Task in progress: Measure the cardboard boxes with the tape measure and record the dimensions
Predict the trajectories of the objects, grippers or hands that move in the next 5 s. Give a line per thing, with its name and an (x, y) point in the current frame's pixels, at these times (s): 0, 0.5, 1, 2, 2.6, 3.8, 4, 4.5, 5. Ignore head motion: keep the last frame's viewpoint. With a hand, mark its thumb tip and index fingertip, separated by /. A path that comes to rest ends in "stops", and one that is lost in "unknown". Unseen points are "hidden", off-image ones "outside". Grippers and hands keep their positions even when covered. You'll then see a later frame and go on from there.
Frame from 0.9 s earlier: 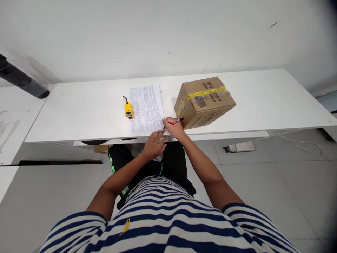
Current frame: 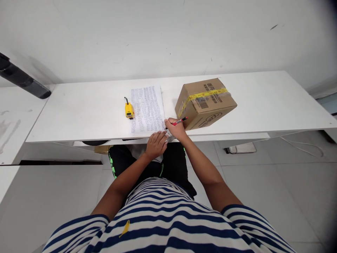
yellow tape measure: (130, 111) (130, 111) (130, 111) (130, 111) (130, 111) (128, 109) (131, 113) (190, 130) (261, 86)
red and black pen: (176, 123) (175, 123) (176, 124) (175, 125) (176, 125) (162, 123) (152, 110) stops
left hand: (165, 143)/(167, 136) (165, 143)/(167, 136) (165, 143)/(168, 136) (165, 144)/(168, 137) (165, 144)/(168, 136) (131, 115)/(126, 104) (135, 116)/(125, 106) (182, 132)/(177, 124) (200, 105)/(188, 114)
right hand: (164, 119)/(173, 126) (164, 120)/(172, 126) (165, 120)/(173, 126) (166, 120)/(174, 127) (167, 119)/(174, 126) (165, 117)/(165, 108) (161, 117)/(165, 107) (181, 141)/(205, 121) (235, 89)/(265, 72)

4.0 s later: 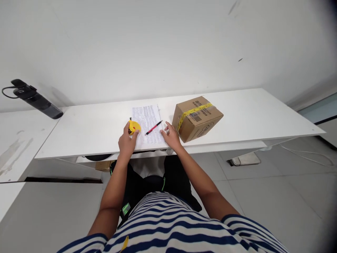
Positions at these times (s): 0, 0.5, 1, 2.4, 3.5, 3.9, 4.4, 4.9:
yellow tape measure: (134, 127) (185, 139) (233, 103) (198, 122) (221, 136) (207, 113) (197, 140) (231, 128)
cardboard box with yellow tape: (197, 119) (197, 119) (197, 119) (197, 119) (176, 119) (185, 127) (192, 123) (192, 123)
left hand: (137, 130)/(129, 122) (178, 141)/(174, 136) (191, 119)/(182, 126) (191, 94)/(185, 102) (169, 135)/(159, 111) (177, 136)/(167, 123) (180, 133)/(169, 140) (176, 109)/(170, 114)
right hand: (161, 130)/(164, 121) (178, 149)/(198, 131) (217, 105)/(238, 92) (200, 120)/(203, 113) (223, 132)/(235, 132) (203, 118)/(227, 108) (195, 147)/(210, 144) (224, 131)/(240, 125)

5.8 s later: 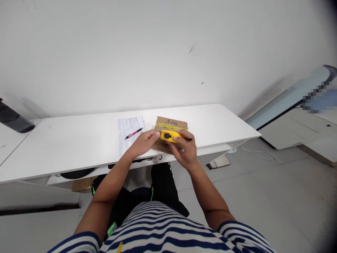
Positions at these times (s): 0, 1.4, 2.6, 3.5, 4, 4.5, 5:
yellow tape measure: (171, 136) (133, 176) (155, 127) stops
red and black pen: (134, 133) (134, 133) (132, 154) (153, 137) (148, 131) (146, 128) (147, 128)
handwritten sheet of paper: (131, 135) (131, 135) (132, 156) (135, 159) (133, 165) stops
left hand: (158, 133)/(152, 142) (131, 176)/(134, 180) (127, 179)/(132, 174) (146, 141)/(140, 134) (145, 146)/(141, 138) (145, 147)/(142, 139) unknown
right hand: (171, 143)/(172, 139) (148, 157)/(146, 149) (141, 149)/(137, 144) (149, 135)/(148, 135) (144, 127)/(142, 131) (143, 127)/(144, 133) (143, 127)/(145, 133)

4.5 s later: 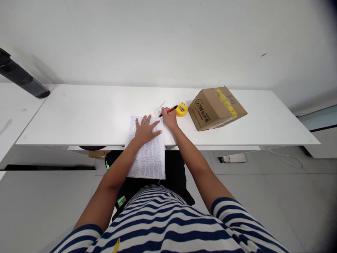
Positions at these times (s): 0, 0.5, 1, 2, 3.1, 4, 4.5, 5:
yellow tape measure: (181, 110) (181, 110) (181, 110) (181, 110) (181, 110) (180, 108) (169, 127) (187, 133)
red and black pen: (168, 111) (169, 111) (169, 111) (169, 112) (172, 111) (144, 108) (147, 104) (139, 108)
handwritten sheet of paper: (146, 149) (146, 149) (146, 149) (146, 149) (146, 149) (142, 130) (144, 132) (144, 132)
right hand: (163, 107)/(162, 115) (163, 108)/(163, 115) (163, 108)/(163, 116) (164, 109)/(162, 116) (167, 107)/(164, 114) (171, 110)/(175, 104) (160, 128)/(169, 117) (172, 134)/(179, 120)

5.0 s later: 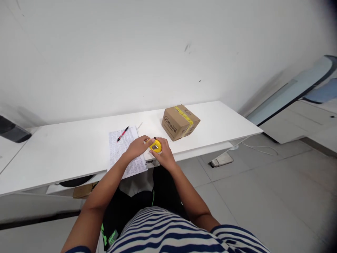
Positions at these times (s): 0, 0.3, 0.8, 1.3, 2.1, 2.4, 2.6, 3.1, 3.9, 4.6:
yellow tape measure: (156, 146) (173, 141) (200, 108) (191, 108) (169, 119) (169, 118) (175, 112) (173, 136) (171, 132) (176, 144)
left hand: (153, 139)/(151, 143) (170, 142)/(158, 142) (179, 116)/(173, 124) (172, 120)/(168, 129) (150, 133)/(146, 141) (147, 134)/(145, 141) (136, 115)/(135, 121) (152, 113)/(148, 115) (150, 113)/(146, 120) (166, 120)/(161, 123)
right hand: (152, 150)/(154, 137) (170, 147)/(168, 136) (202, 109)/(199, 104) (194, 111)/(188, 107) (176, 121)/(170, 117) (174, 119)/(170, 111) (173, 118)/(177, 107) (168, 138)/(175, 126) (167, 135)/(172, 124) (168, 146)/(179, 139)

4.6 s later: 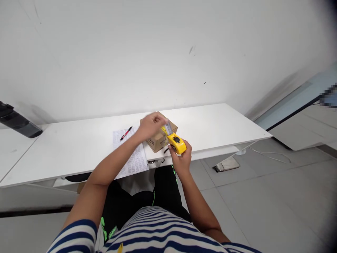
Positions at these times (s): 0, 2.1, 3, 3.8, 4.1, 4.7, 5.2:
yellow tape measure: (177, 143) (184, 129) (156, 146) (110, 177) (99, 170) (139, 143) (149, 150)
red and black pen: (126, 134) (126, 134) (126, 134) (126, 134) (127, 138) (153, 138) (150, 134)
left hand: (168, 120)/(164, 123) (153, 131)/(146, 133) (159, 112)/(155, 117) (103, 176)/(118, 169) (105, 170)/(106, 163) (144, 143)/(143, 143) (154, 157)/(147, 151)
right hand: (170, 146)/(181, 139) (181, 134)/(186, 122) (150, 148)/(157, 131) (118, 178)/(105, 172) (129, 138)/(126, 132) (146, 131)/(148, 130) (144, 128)/(144, 128)

